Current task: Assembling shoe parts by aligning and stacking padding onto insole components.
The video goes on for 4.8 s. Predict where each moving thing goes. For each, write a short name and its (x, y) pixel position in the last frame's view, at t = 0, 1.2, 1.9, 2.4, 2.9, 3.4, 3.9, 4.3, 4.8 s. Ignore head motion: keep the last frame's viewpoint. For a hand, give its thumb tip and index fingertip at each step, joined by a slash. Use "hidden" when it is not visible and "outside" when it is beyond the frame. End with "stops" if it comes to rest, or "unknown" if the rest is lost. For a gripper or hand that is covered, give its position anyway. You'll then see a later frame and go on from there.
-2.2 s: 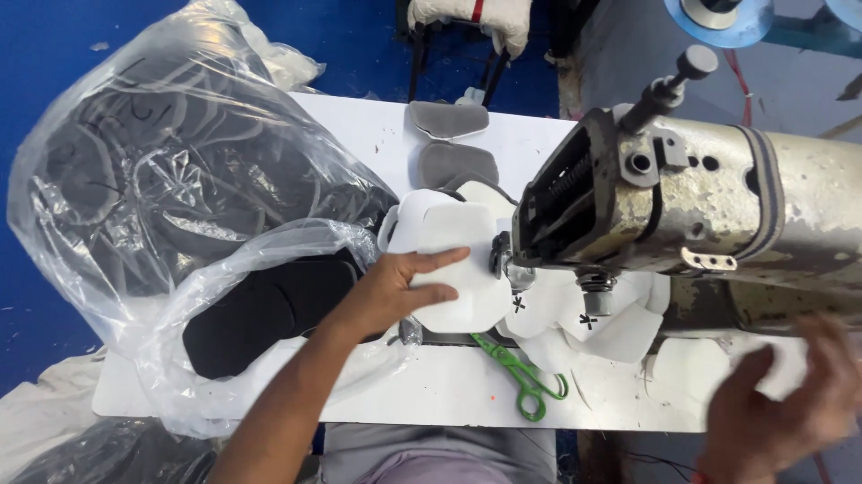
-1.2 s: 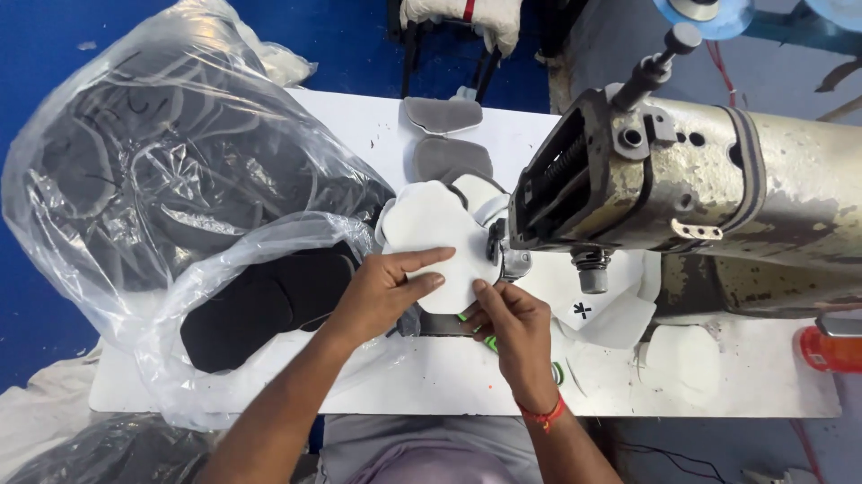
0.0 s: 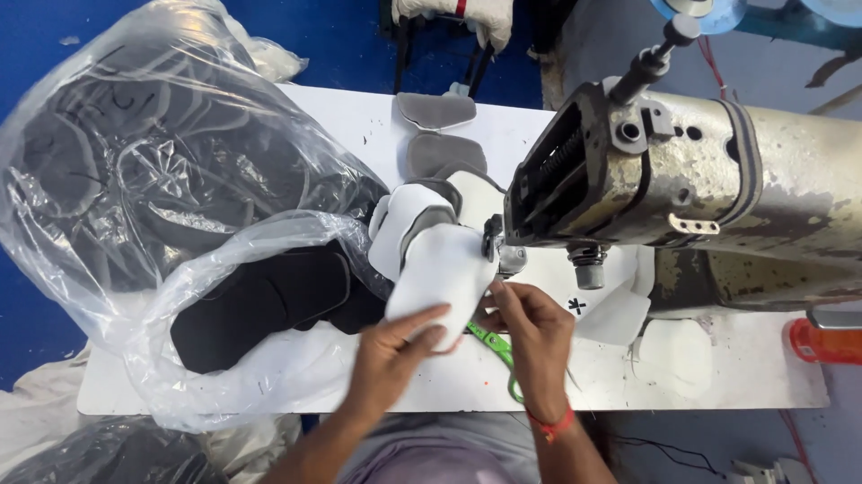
white insole piece with grey padding: (442, 282) (463, 245) stops
white insole piece: hidden hidden (565, 289) (617, 307) (601, 362) (503, 381) (501, 391) (495, 405) (482, 411)
black and grey foam pad: (226, 324) (226, 324) (234, 323) (221, 334) (352, 351) (480, 342) (493, 351) (508, 359) (498, 387)
left hand: (441, 332)/(446, 308) (411, 312)/(417, 298) (247, 340)/(200, 316) (273, 349)/(238, 328) (341, 334)/(329, 328) (448, 342)/(471, 337) (494, 384)/(499, 351) (481, 385)/(486, 353) (486, 409)/(489, 321)
right hand: (505, 292)/(496, 288) (506, 314)/(530, 286) (587, 315)/(586, 306) (644, 331)/(640, 324) (635, 360)/(648, 338) (525, 386)/(539, 358) (516, 384)/(533, 357) (532, 377)/(559, 331) (494, 391)/(498, 367)

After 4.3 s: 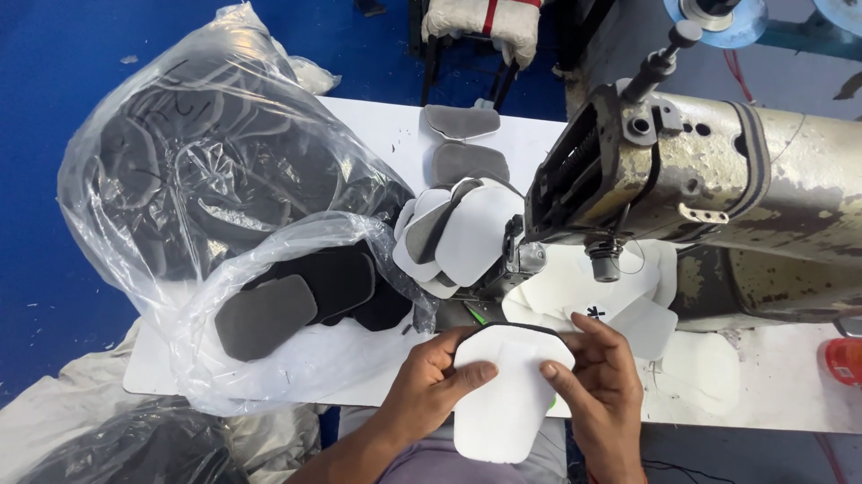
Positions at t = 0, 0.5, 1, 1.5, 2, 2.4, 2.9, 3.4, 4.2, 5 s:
white insole piece: (508, 390) (494, 395) (475, 304) (472, 271) (470, 232) (463, 220) (452, 222) (449, 250) (462, 270) (476, 213)
black and grey foam pad: (517, 328) (510, 361) (447, 247) hidden hidden hidden hidden hidden hidden hidden
left hand: (493, 368)/(499, 340) (498, 394)/(502, 310) (440, 317)/(420, 277) (480, 308)/(476, 266) (468, 271)/(480, 231) (457, 256)/(485, 216) (459, 257)/(474, 232) (475, 282)/(473, 248) (473, 329)/(486, 308) (457, 264)/(466, 228)
right hand: (544, 365)/(572, 321) (507, 378)/(511, 355) (510, 319)/(528, 276) (527, 290)/(526, 271) (661, 302)/(670, 274) (773, 317)/(800, 296) (488, 271)/(477, 291) (512, 276)/(497, 293) (536, 288)/(526, 283) (700, 297)/(714, 279)

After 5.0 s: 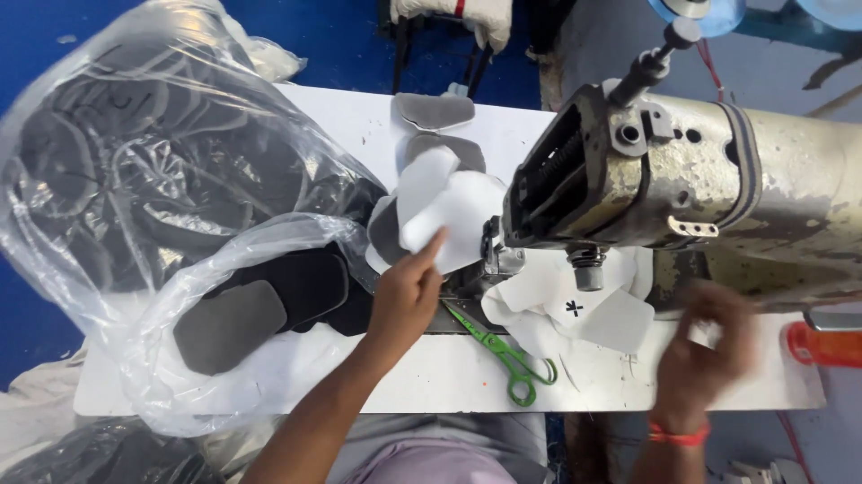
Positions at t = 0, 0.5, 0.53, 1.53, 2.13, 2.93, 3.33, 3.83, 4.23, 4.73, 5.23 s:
white insole piece: (458, 222) (483, 244) stops
white insole piece: hidden (564, 299) (563, 297) (506, 431) (569, 382) (510, 387) (505, 392) (511, 385) (505, 386) (494, 373) (454, 319)
black and grey foam pad: (229, 327) (229, 327) (238, 320) (449, 427) (446, 347) (515, 337) (524, 345) (532, 338) (527, 339) hidden hidden
left hand: (439, 271)/(448, 234) (288, 306)/(281, 292) (266, 309)/(252, 294) (441, 382)/(455, 378) (434, 320)/(446, 301) (499, 371)/(508, 346) (491, 372)/(496, 345) (496, 373)/(501, 345) (498, 375)/(497, 337) (443, 371)/(442, 285) (460, 345)/(455, 310)
right hand: (686, 303)/(702, 287) (563, 285)/(593, 276) (569, 285)/(592, 282) (487, 402)/(485, 393) (583, 370)/(606, 337) (530, 372)/(562, 337) (545, 366)/(571, 319) (544, 363)/(561, 327) (540, 366)/(550, 321) (531, 356)/(533, 334) (487, 331)/(507, 280)

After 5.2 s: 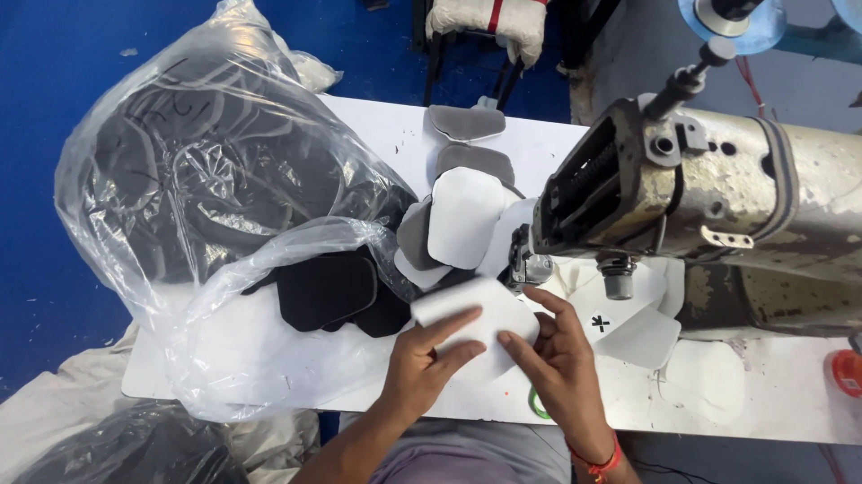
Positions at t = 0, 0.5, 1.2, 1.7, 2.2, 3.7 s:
white insole piece: (475, 327) (480, 277) (477, 252) (468, 239) (454, 268) (478, 280)
left hand: (481, 352)/(477, 317) (484, 303)/(485, 259) (473, 281)/(494, 238) (467, 267)/(483, 229) (468, 292)/(470, 258) (494, 324)/(498, 291)
right hand: (508, 339)/(529, 289) (534, 298)/(532, 278) (791, 366)/(830, 333) (493, 304)/(480, 313) (511, 286)/(498, 295) (807, 355)/(837, 330)

